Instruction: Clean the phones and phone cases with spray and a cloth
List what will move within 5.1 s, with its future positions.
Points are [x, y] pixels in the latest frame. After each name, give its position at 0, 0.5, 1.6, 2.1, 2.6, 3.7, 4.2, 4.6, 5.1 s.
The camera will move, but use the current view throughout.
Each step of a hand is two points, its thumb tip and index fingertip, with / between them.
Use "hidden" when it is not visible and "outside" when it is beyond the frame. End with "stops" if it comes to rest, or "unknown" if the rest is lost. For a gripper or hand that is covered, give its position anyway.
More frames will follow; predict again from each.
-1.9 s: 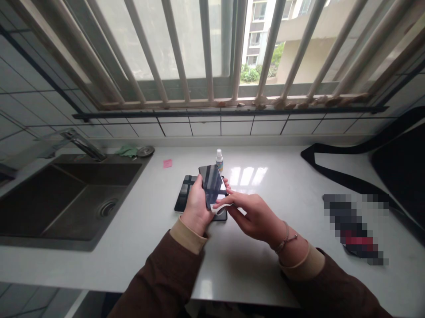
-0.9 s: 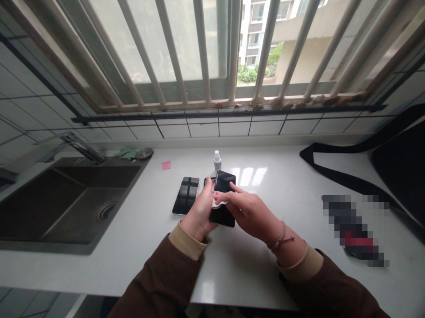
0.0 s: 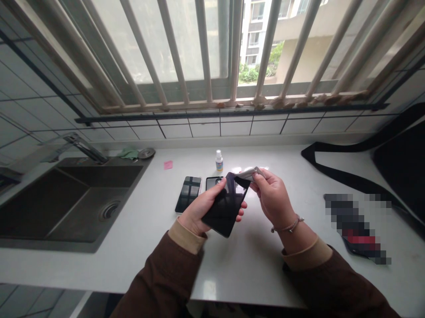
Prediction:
dark gray smartphone with barcode sticker: [226, 204] [225, 199] [222, 188] [209, 181] [212, 184] [186, 182] [196, 182] [205, 188] [222, 219]
small gray cleaning cloth: [249, 174] [251, 175] [232, 180] [247, 179] [234, 187] [227, 192] [230, 190] [244, 181] [243, 179]
left hand: [226, 180]/[244, 193] [222, 179]/[241, 189] [211, 175]/[228, 174] [190, 172]/[216, 168] [195, 174]/[217, 170] [181, 168]/[186, 172] [199, 172]/[198, 172] [182, 168]/[206, 171] [227, 184]/[249, 214]
right hand: [253, 173]/[246, 173] [256, 171]/[249, 172] [238, 188]/[228, 183] [253, 172]/[245, 172] [235, 189]/[227, 185] [231, 188]/[223, 185] [231, 189]/[223, 183] [249, 177]/[242, 174] [249, 177]/[238, 177]

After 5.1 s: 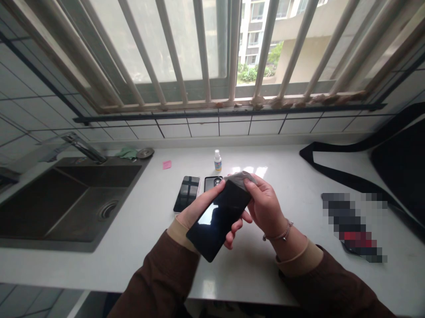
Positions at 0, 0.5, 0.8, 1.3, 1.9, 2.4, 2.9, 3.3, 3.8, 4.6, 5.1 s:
dark gray smartphone with barcode sticker: [220, 218] [219, 212] [221, 208] [222, 213] [219, 191] [209, 186] [208, 193] [223, 214] [222, 211] [215, 199] [207, 193]
small gray cleaning cloth: [240, 178] [246, 175] [248, 179] [237, 182] [218, 196] [230, 187] [240, 182] [225, 183] [219, 194] [211, 213] [214, 214]
left hand: [225, 183]/[247, 213] [220, 176]/[245, 200] [220, 176]/[242, 199] [234, 184]/[236, 203] [221, 179]/[227, 180] [202, 170]/[213, 168] [185, 175]/[210, 174] [221, 178]/[242, 186] [216, 176]/[232, 179] [202, 175]/[224, 181] [186, 178]/[211, 174]
right hand: [246, 177]/[236, 176] [252, 174]/[243, 171] [253, 175]/[245, 175] [241, 186]/[231, 177] [229, 202]/[216, 203] [233, 188]/[225, 183] [246, 182]/[239, 177] [235, 191]/[223, 184] [228, 200]/[213, 193] [221, 213]/[206, 216] [224, 215]/[210, 220]

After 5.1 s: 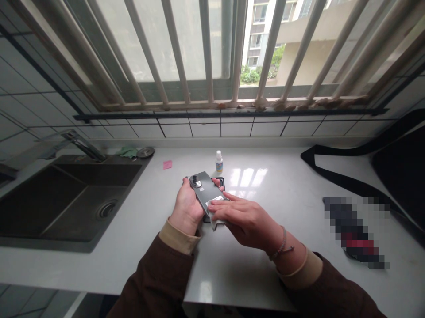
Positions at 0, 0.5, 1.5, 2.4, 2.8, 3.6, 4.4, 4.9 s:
dark gray smartphone with barcode sticker: [208, 194] [223, 210] [194, 186] [215, 200] [222, 219] [208, 198] [210, 197] [213, 202]
small gray cleaning cloth: [216, 216] [222, 189] [227, 197] [249, 179] [237, 187] [246, 180] [235, 172] [238, 172]
left hand: [187, 178]/[212, 176] [214, 176]/[235, 178] [162, 179]/[186, 169] [197, 173]/[224, 179] [223, 181]/[243, 202] [197, 169]/[215, 178] [201, 167]/[215, 179] [207, 169]/[218, 182]
right hand: [226, 218]/[211, 222] [233, 198]/[218, 191] [227, 194]/[219, 190] [251, 179]/[245, 175] [237, 189]/[228, 185] [247, 175]/[244, 176] [233, 168]/[233, 172] [231, 182]/[221, 189]

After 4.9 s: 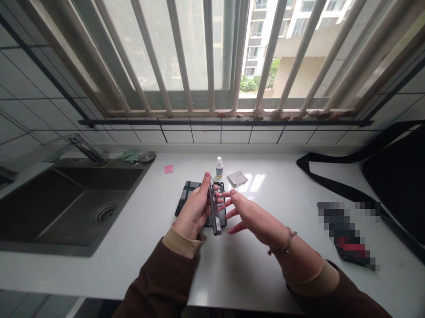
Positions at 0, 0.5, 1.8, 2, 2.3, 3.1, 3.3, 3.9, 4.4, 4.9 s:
dark gray smartphone with barcode sticker: [214, 206] [235, 204] [241, 203] [242, 204] [241, 203] [236, 204] [240, 209] [240, 208] [228, 187] [239, 203]
black phone case: [221, 208] [221, 208] [226, 205] [228, 204] [228, 204] [234, 206] [238, 210] [238, 209] [226, 188] [237, 204]
left hand: [209, 174]/[219, 187] [228, 184]/[234, 191] [222, 200]/[223, 198] [232, 203]/[231, 211] [231, 200]/[232, 209] [229, 191]/[234, 198] [236, 193]/[240, 201] [235, 193]/[238, 202] [215, 181]/[221, 184] [229, 192]/[233, 201]
right hand: [232, 187]/[222, 193] [243, 185]/[220, 189] [243, 186]/[243, 187] [243, 187]/[246, 186] [239, 189]/[242, 186] [249, 183]/[241, 194] [254, 180]/[244, 201] [251, 182]/[242, 202] [242, 188]/[242, 218] [243, 186]/[233, 197]

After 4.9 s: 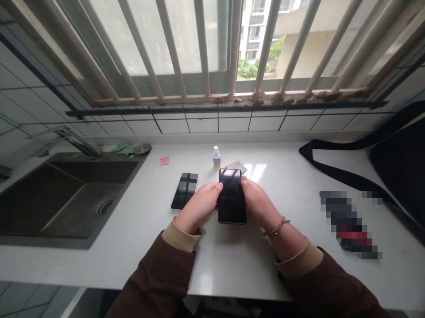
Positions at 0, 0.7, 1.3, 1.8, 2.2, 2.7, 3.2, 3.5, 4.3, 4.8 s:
dark gray smartphone with barcode sticker: [231, 195] [232, 203] [232, 206] [230, 214] stops
black phone case: [231, 196] [232, 204] [232, 207] [230, 215] stops
smartphone in light-edged case: [185, 191] [187, 188] [188, 189] [215, 187] [227, 195] [225, 208] [223, 206] [213, 185] [215, 181] [206, 188]
left hand: [225, 183]/[229, 193] [193, 183]/[178, 179] [197, 190]/[184, 184] [224, 189]/[217, 179] [233, 190]/[224, 179] [216, 172]/[216, 192] [216, 173]/[217, 190] [193, 163]/[199, 176] [191, 163]/[198, 176] unknown
right hand: [240, 176]/[230, 188] [234, 187]/[236, 195] [236, 192]/[240, 186] [235, 180]/[232, 184] [234, 183]/[236, 193] [231, 188]/[226, 193] [229, 186]/[225, 194] [230, 187]/[232, 218] [215, 205]/[218, 205] [210, 212]/[219, 205]

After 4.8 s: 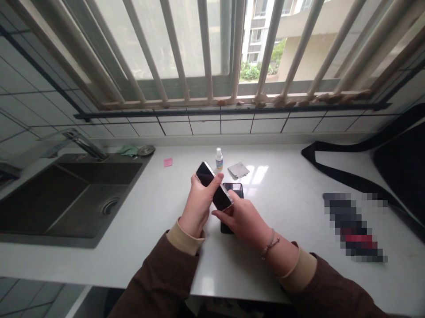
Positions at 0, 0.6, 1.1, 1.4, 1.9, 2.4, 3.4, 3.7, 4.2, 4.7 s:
dark gray smartphone with barcode sticker: [233, 203] [231, 206] [232, 206] [238, 206] stops
black phone case: [233, 204] [231, 206] [232, 207] [238, 207] stops
smartphone in light-edged case: [210, 189] [201, 195] [205, 202] [206, 204] stops
small white spray bottle: [219, 159] [219, 159] [219, 159] [219, 159] [219, 159] [218, 159] [210, 161] stops
right hand: [213, 213]/[222, 206] [220, 210]/[221, 195] [224, 209]/[225, 198] [229, 207]/[232, 198] [241, 170]/[238, 169] [238, 165]/[237, 166] [226, 188]/[237, 178] [228, 195]/[231, 188] [246, 190]/[257, 174] unknown

